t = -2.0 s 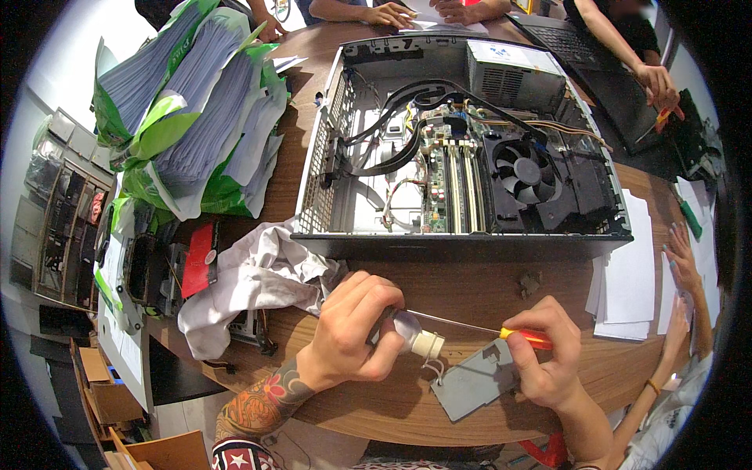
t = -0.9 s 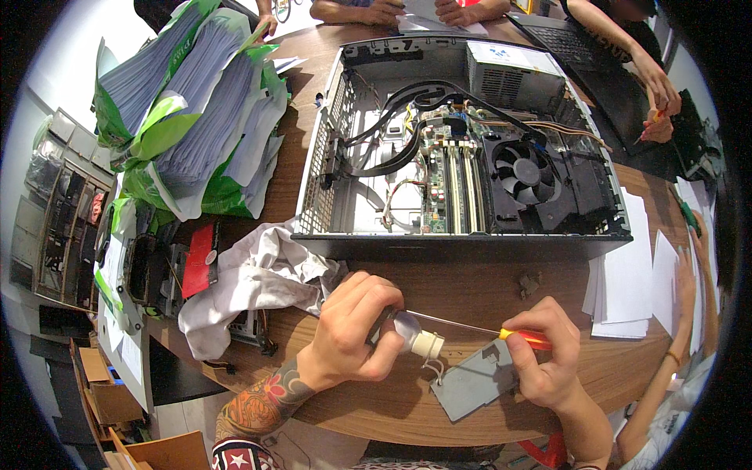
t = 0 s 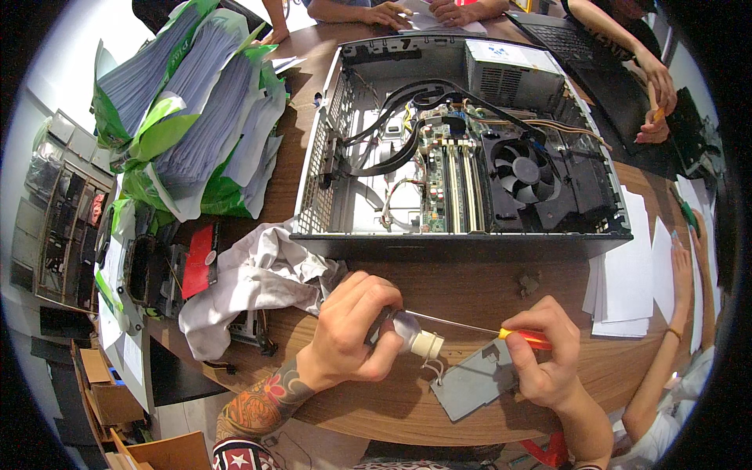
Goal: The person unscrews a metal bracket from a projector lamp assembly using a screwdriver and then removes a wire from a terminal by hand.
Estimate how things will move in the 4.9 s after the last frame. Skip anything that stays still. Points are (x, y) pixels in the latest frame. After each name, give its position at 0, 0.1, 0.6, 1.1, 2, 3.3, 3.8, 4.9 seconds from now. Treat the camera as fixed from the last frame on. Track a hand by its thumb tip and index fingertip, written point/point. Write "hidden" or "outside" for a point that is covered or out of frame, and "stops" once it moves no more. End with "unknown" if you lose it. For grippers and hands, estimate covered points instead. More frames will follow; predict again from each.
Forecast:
yellow and red screwdriver: (498, 333) (498, 332) (496, 334) (497, 333) (494, 336) (550, 317) (537, 321) (495, 366)
projector lamp assembly: (404, 330) (404, 330) (403, 330) (404, 329) (404, 329) (400, 335) (407, 338) (395, 345)
left hand: (383, 330)/(392, 302) (383, 330)/(392, 302) (388, 329)/(393, 303) (387, 331)/(393, 300) (384, 331)/(395, 300) (409, 338)/(427, 329) (401, 350)/(415, 315) (368, 381)/(401, 314)
right hand: (504, 338)/(511, 324) (504, 338)/(511, 324) (499, 340)/(512, 320) (503, 344)/(514, 318) (505, 342)/(510, 321) (566, 321)/(570, 311) (553, 325)/(557, 315) (517, 359)/(517, 351)

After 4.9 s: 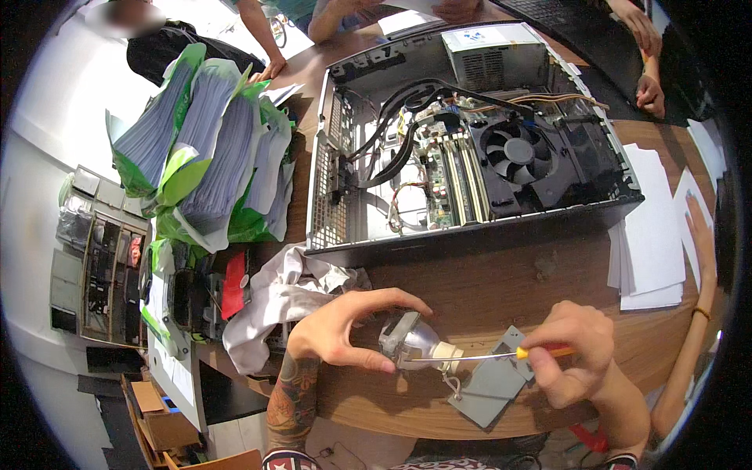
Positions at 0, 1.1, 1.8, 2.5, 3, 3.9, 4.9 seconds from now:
left hand: (391, 378)/(421, 312) (397, 371)/(416, 307) (404, 377)/(426, 313) (397, 380)/(422, 313) (405, 376)/(428, 313) (409, 375)/(428, 316) (403, 370)/(421, 312)
right hand: (533, 346)/(531, 337) (516, 353)/(518, 339) (511, 352)/(527, 350) (502, 373)/(527, 356) (506, 357)/(528, 345) (514, 347)/(526, 344) (502, 367)/(516, 348)

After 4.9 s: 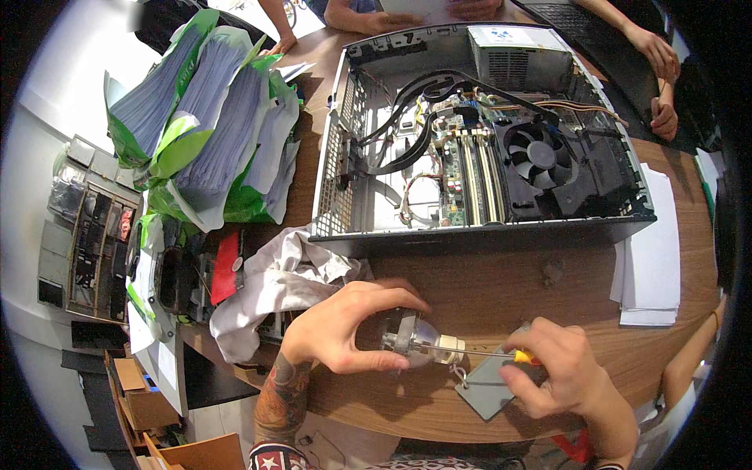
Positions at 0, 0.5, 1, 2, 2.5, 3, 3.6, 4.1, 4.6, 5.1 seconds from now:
left hand: (404, 371)/(425, 310) (404, 371)/(423, 322) (406, 378)/(426, 329) (405, 381)/(424, 333) (412, 373)/(419, 331) (415, 360)/(418, 319) (413, 360)/(414, 322) (409, 360)/(410, 321) (411, 360)/(418, 330) (406, 357)/(413, 336)
right hand: (503, 373)/(518, 354) (506, 370)/(511, 355) (502, 367)/(516, 348) (516, 358)/(520, 343) (512, 351)/(521, 337) (509, 356)/(513, 343) (511, 361)/(516, 345) (512, 363)/(512, 345) (510, 359)/(511, 343) (512, 356)/(520, 344)

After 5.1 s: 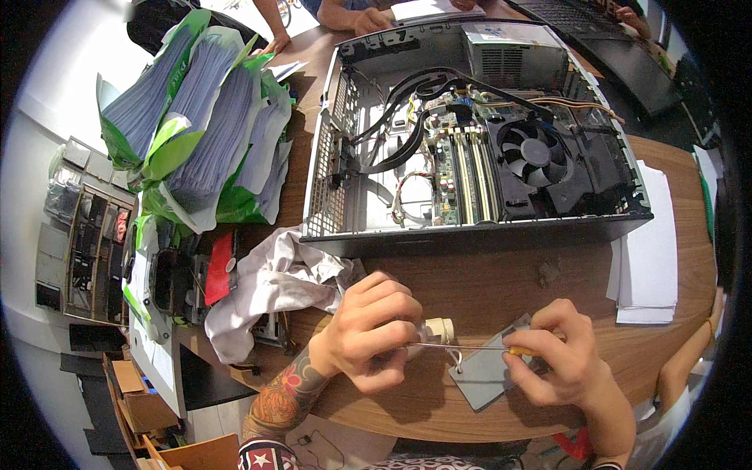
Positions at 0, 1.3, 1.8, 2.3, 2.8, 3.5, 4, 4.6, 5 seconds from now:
yellow and red screwdriver: (501, 349) (549, 306) (542, 306) (550, 305) (499, 345) (479, 362) (505, 347) (501, 361) (498, 361)
projector lamp assembly: (421, 335) (406, 330) (413, 323) (415, 338) (410, 338) (413, 329) (412, 336) (410, 341) (411, 342)
left hand: (400, 356)/(406, 336) (407, 325)/(412, 315) (438, 334)/(450, 321) (412, 367)/(431, 323) (380, 376)/(412, 310) (393, 361)/(419, 297) (393, 358)/(420, 311) (393, 362)/(406, 317) (391, 365)/(402, 320)
right hand: (507, 355)/(514, 343) (557, 312)/(569, 303) (552, 314)/(562, 306) (559, 311)/(569, 301) (498, 363)/(506, 339) (482, 352)/(482, 341) (506, 359)/(513, 337) (512, 369)/(516, 360) (503, 368)/(508, 359)

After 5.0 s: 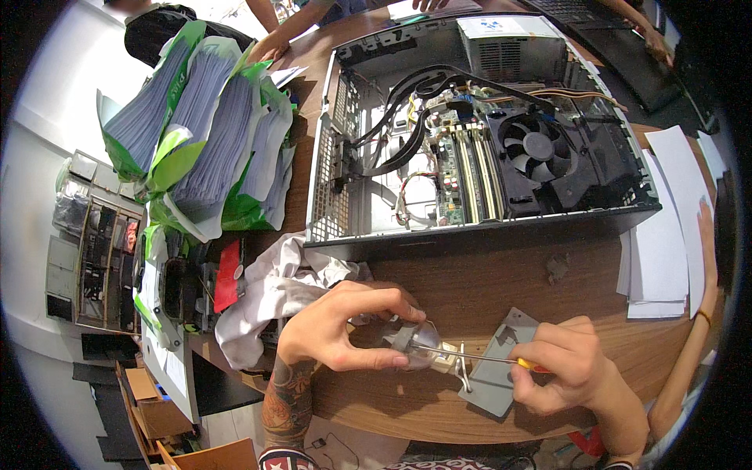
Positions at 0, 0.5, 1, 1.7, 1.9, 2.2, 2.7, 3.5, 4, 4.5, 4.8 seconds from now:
right hand: (513, 369)/(518, 360) (515, 370)/(518, 359) (503, 376)/(506, 363) (517, 370)/(532, 373) (515, 372)/(523, 370) (514, 363)/(521, 351) (512, 372)/(526, 359) (501, 375)/(525, 357) (509, 364)/(529, 352) stops

